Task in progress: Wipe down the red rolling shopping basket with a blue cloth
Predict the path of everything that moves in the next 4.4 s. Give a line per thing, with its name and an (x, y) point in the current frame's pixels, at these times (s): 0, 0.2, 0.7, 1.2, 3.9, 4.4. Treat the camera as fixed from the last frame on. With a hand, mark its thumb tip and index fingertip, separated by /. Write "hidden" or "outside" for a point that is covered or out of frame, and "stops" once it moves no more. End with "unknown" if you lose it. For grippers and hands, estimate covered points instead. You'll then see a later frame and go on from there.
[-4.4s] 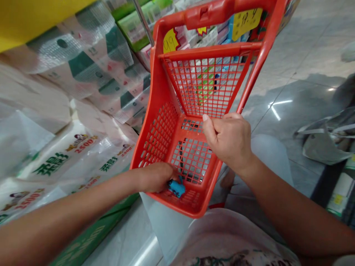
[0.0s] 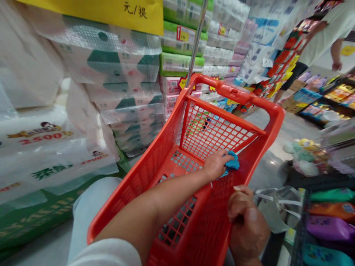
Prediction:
red rolling shopping basket: (197, 174) (192, 167) (199, 166) (203, 166) (203, 172) (208, 177)
blue cloth: (236, 147) (241, 137) (200, 154) (196, 163) (129, 219) outside
right hand: (250, 209)/(232, 223) (248, 208)/(231, 221) (245, 202)/(229, 215) (240, 202)/(230, 215) (231, 184)/(240, 161) (244, 175)/(241, 157)

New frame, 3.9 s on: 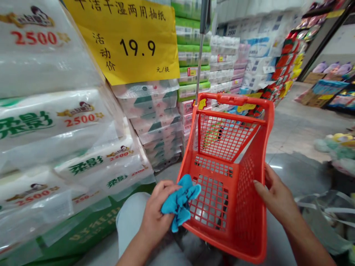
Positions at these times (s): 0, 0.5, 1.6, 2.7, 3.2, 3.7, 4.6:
red rolling shopping basket: (227, 171) (232, 176) (223, 162) (233, 167) (235, 165) (237, 162) (229, 160)
blue cloth: (181, 201) (228, 233) (239, 212) (169, 150) (150, 137) (187, 166) (180, 161)
left hand: (174, 201)/(183, 190) (219, 234)/(224, 213) (235, 214)/(238, 205) (171, 161)/(169, 150) (153, 147)/(145, 135) (188, 170)/(182, 160) (181, 169)/(173, 157)
right hand: (255, 178)/(260, 159) (267, 170)/(261, 155) (259, 197)/(257, 202) (255, 195)/(259, 208) unknown

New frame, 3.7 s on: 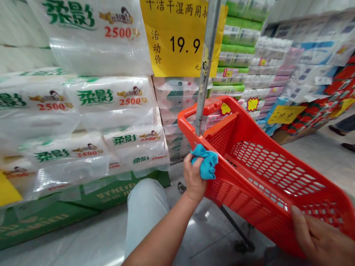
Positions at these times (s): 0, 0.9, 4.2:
red rolling shopping basket: (258, 174) (251, 168) (224, 160)
blue cloth: (206, 162) (199, 156) (225, 206)
left hand: (206, 166)/(203, 154) (198, 163)/(193, 150) (226, 213)/(220, 200)
right hand: (291, 221)/(294, 224) (276, 212)/(283, 223) (258, 218)/(267, 240)

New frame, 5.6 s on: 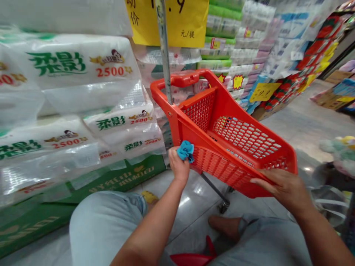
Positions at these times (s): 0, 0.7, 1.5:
red rolling shopping basket: (225, 140) (235, 140) (240, 137)
blue cloth: (186, 151) (178, 136) (199, 137)
left hand: (185, 154)/(183, 148) (177, 139)/(174, 131) (191, 140)/(189, 124)
right hand: (254, 182)/(256, 175) (238, 149)/(237, 155) (233, 132)/(231, 147)

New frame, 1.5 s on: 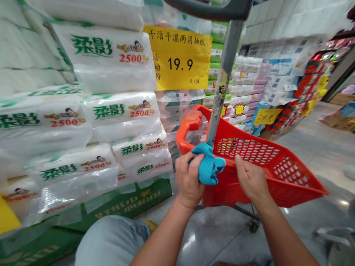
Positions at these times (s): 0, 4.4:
red rolling shopping basket: (247, 164) (266, 171)
blue cloth: (208, 164) (228, 174)
left hand: (201, 166)/(200, 153) (212, 174)/(229, 166)
right hand: (239, 159)/(240, 173) (354, 215)/(321, 192)

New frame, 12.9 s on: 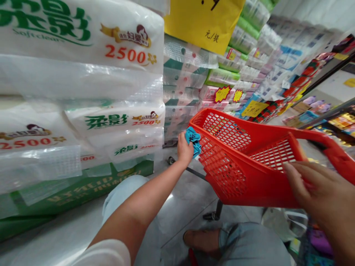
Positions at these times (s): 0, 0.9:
red rolling shopping basket: (255, 159) (266, 170)
blue cloth: (194, 141) (202, 145)
left hand: (189, 143)/(191, 134) (197, 150)/(202, 137)
right hand: (285, 168)/(289, 167) (247, 162)/(251, 171)

